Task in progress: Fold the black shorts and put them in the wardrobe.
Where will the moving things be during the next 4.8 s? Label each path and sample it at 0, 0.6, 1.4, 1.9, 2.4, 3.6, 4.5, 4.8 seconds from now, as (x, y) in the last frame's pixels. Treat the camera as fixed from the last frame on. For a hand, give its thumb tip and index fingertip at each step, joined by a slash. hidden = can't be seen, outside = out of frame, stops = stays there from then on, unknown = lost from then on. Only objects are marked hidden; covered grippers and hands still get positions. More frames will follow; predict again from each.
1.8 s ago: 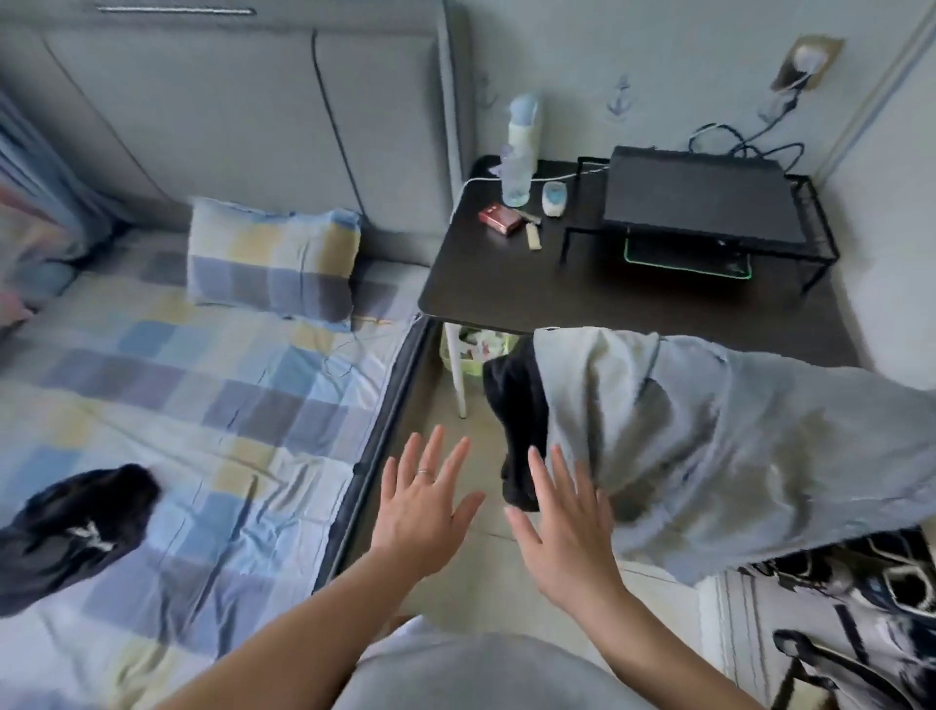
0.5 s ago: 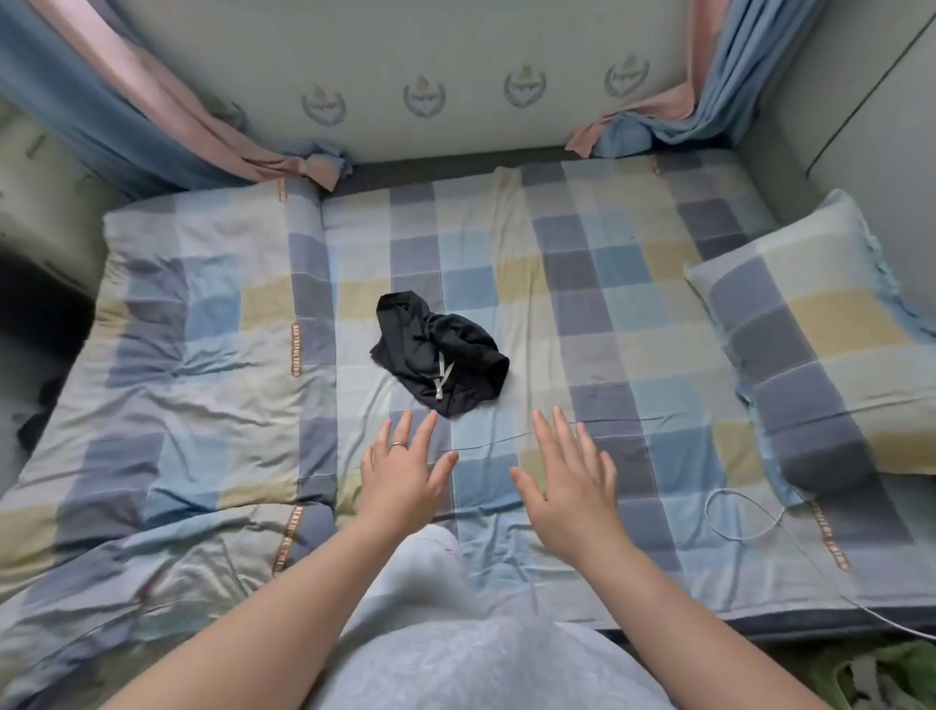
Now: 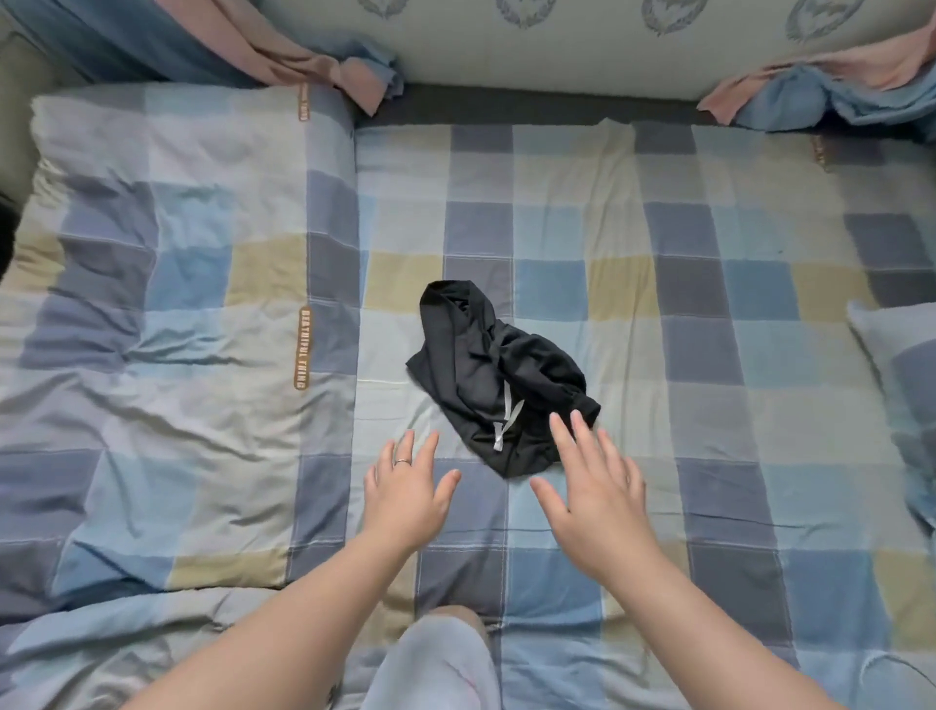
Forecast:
black drawstring shorts: (497, 381) (497, 393) (492, 393) (527, 456) outside hidden hidden hidden
left hand: (452, 466)/(429, 427) (423, 361)/(415, 358) (423, 383)/(417, 385) (487, 548)/(478, 506) outside unknown
right hand: (536, 473)/(557, 410) (447, 329)/(448, 296) (459, 345)/(465, 357) (539, 546)/(540, 562) outside unknown

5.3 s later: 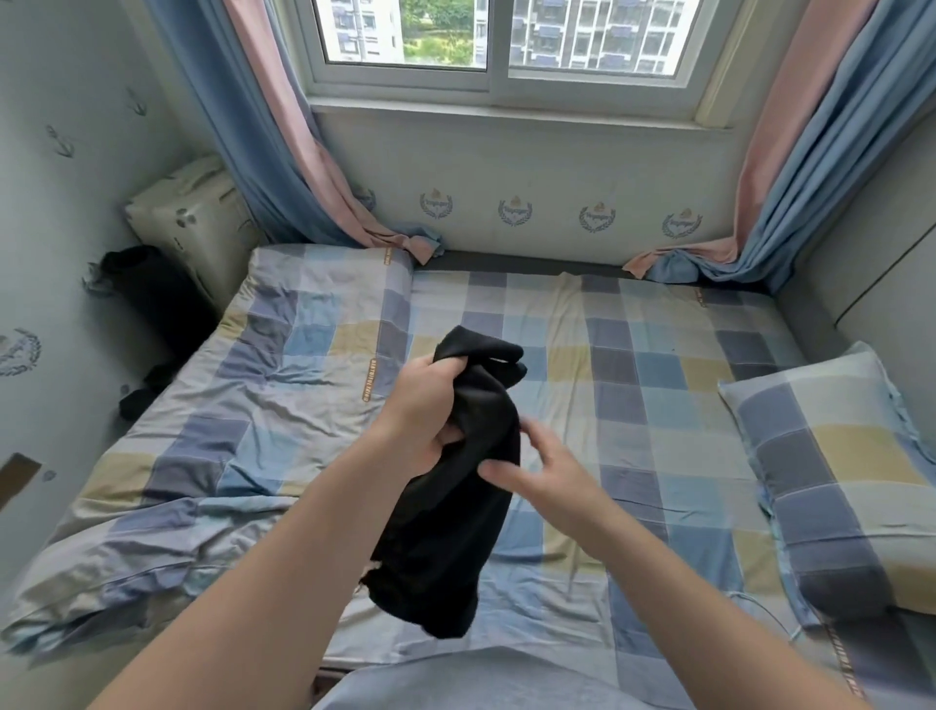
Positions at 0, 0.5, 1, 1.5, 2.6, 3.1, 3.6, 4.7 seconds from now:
black drawstring shorts: (456, 498) (524, 474) (526, 459) (446, 486) (547, 462) (463, 506) (486, 511) (499, 504)
left hand: (460, 357)/(485, 367) (490, 367)/(502, 376) (480, 421)/(485, 427) (476, 374)/(480, 388) (478, 445)/(489, 445) (487, 409)/(493, 402) (374, 411)/(402, 400) (403, 430)/(403, 419)
right hand: (477, 461)/(490, 418) (541, 419)/(531, 428) (592, 377)/(580, 370) (476, 476)/(483, 432) (616, 380)/(606, 378) (484, 467)/(498, 426) (605, 471)/(578, 458) (591, 452)/(587, 434)

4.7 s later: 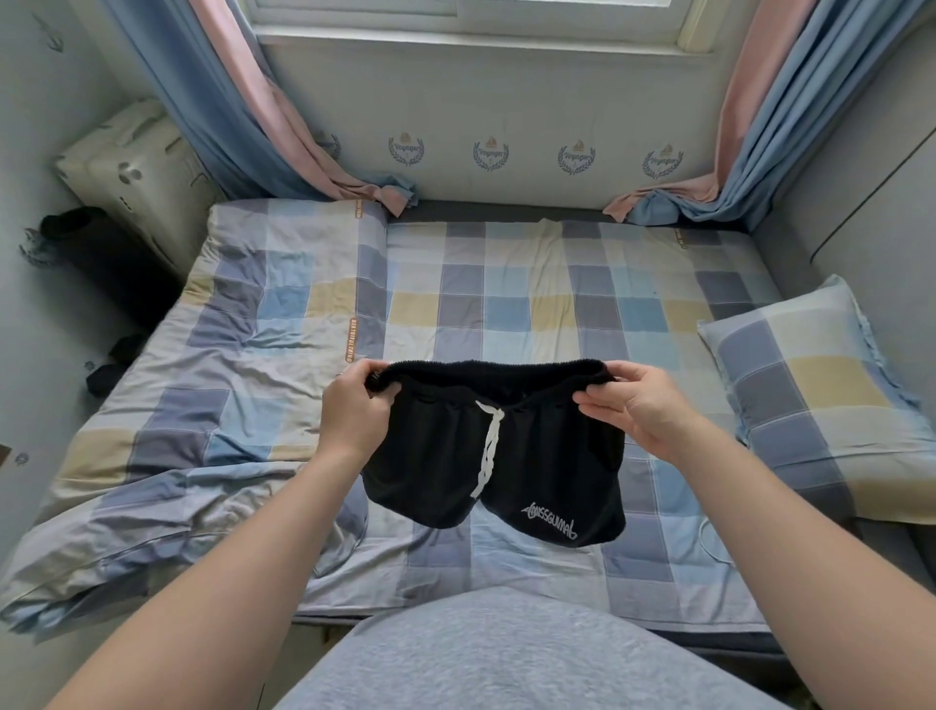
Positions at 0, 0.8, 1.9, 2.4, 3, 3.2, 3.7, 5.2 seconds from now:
black drawstring shorts: (497, 451) (488, 452) (483, 478) (489, 471) (470, 480) (468, 523) (462, 565) (423, 613)
left hand: (395, 385)/(394, 374) (413, 366)/(421, 384) (473, 413)/(490, 387) (447, 430)/(447, 414) (426, 538)/(434, 525) (411, 622)/(426, 607) (414, 659)/(416, 645) (409, 568)/(394, 574)
right hand: (587, 394)/(582, 377) (580, 357)/(583, 374) (522, 431)/(508, 413) (510, 428)/(509, 410) (505, 547)/(497, 524) (500, 638)/(483, 614) (472, 668)/(475, 656) (458, 591)/(469, 600)

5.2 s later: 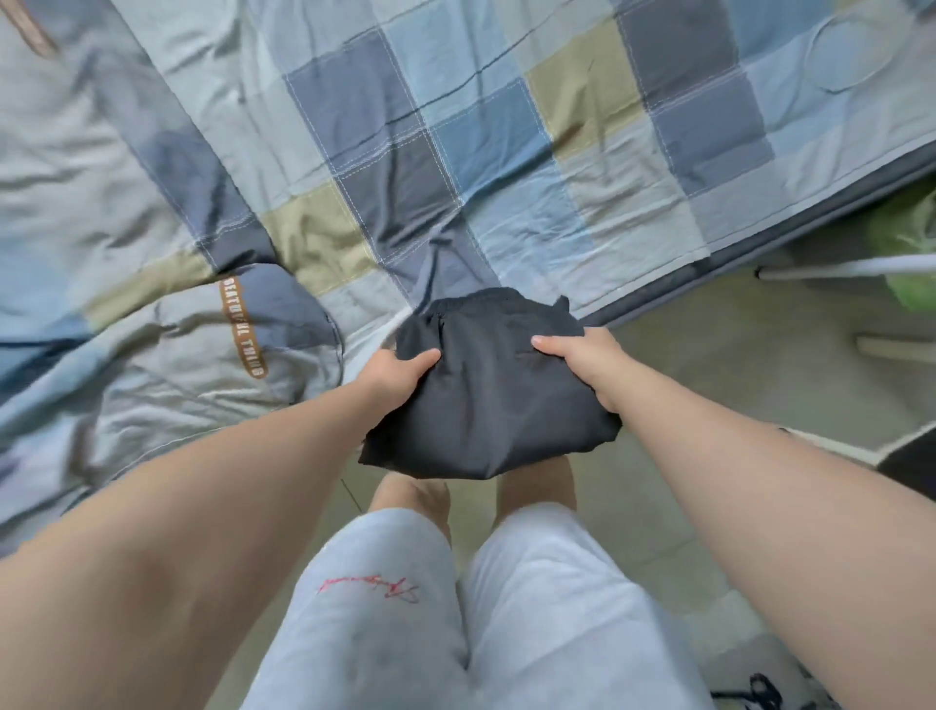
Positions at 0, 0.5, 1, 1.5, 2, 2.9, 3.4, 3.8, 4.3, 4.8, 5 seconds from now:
black drawstring shorts: (491, 388) (646, 642) outside outside outside outside outside outside outside stops
left hand: (436, 348)/(418, 364) (579, 535)/(539, 520) outside unknown
right hand: (528, 341)/(543, 339) (804, 652)/(811, 640) outside unknown

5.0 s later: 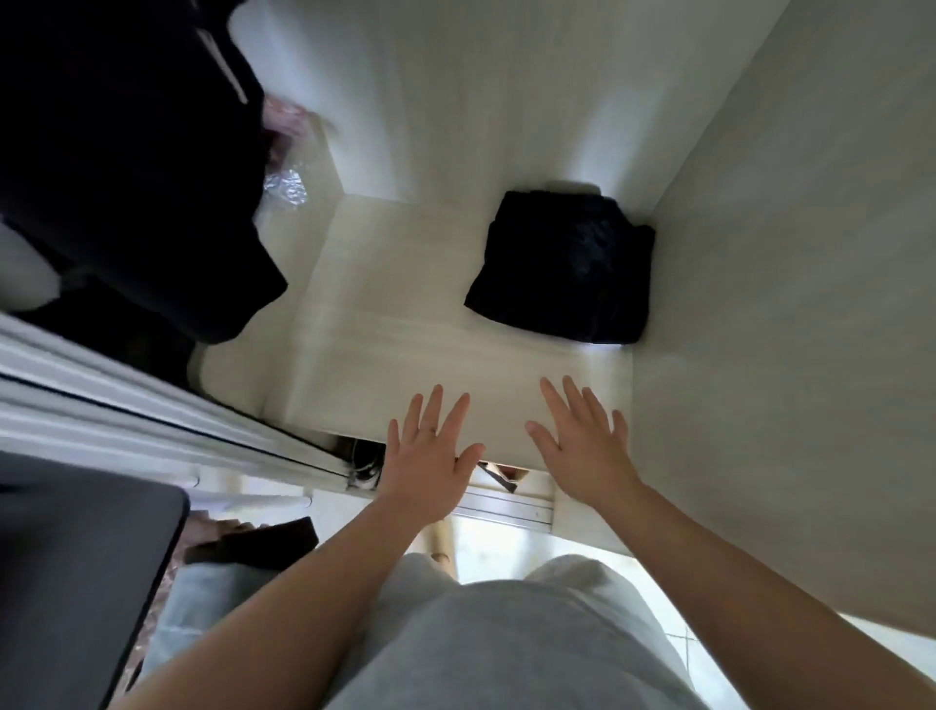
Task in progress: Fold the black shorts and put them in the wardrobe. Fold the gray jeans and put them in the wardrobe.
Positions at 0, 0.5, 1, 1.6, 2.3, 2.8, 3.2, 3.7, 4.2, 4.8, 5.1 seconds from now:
gray jeans: (197, 608) (197, 608) (197, 608) outside outside outside outside outside hidden hidden hidden
left hand: (476, 439)/(461, 390) (449, 641)/(394, 574) outside outside outside outside outside unknown
right hand: (532, 419)/(546, 377) (488, 606)/(466, 531) outside outside outside outside outside unknown

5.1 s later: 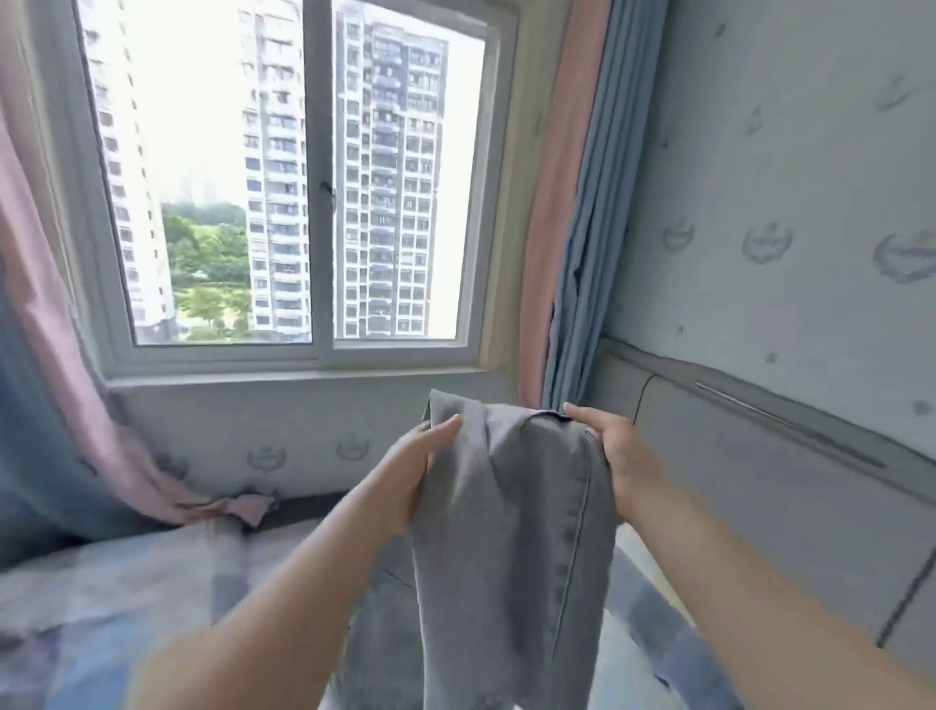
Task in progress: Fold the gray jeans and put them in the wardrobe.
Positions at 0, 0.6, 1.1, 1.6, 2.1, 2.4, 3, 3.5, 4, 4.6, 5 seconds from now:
gray jeans: (505, 564) outside outside outside outside outside outside (634, 705) (626, 685) outside outside
left hand: (467, 423)/(474, 436) outside (515, 694)/(537, 693) outside outside/(625, 681) (627, 677)/(643, 669) (632, 590)/(639, 591) (580, 647)/(604, 671) (622, 674)/(625, 685) (579, 601)/(573, 611) outside
right hand: (563, 409)/(540, 427) (574, 688)/(572, 659) outside outside outside/(624, 651) (678, 676)/(642, 623) (645, 707)/(617, 688) (633, 642)/(620, 647) (649, 590)/(611, 599) outside (624, 631)/(623, 654)

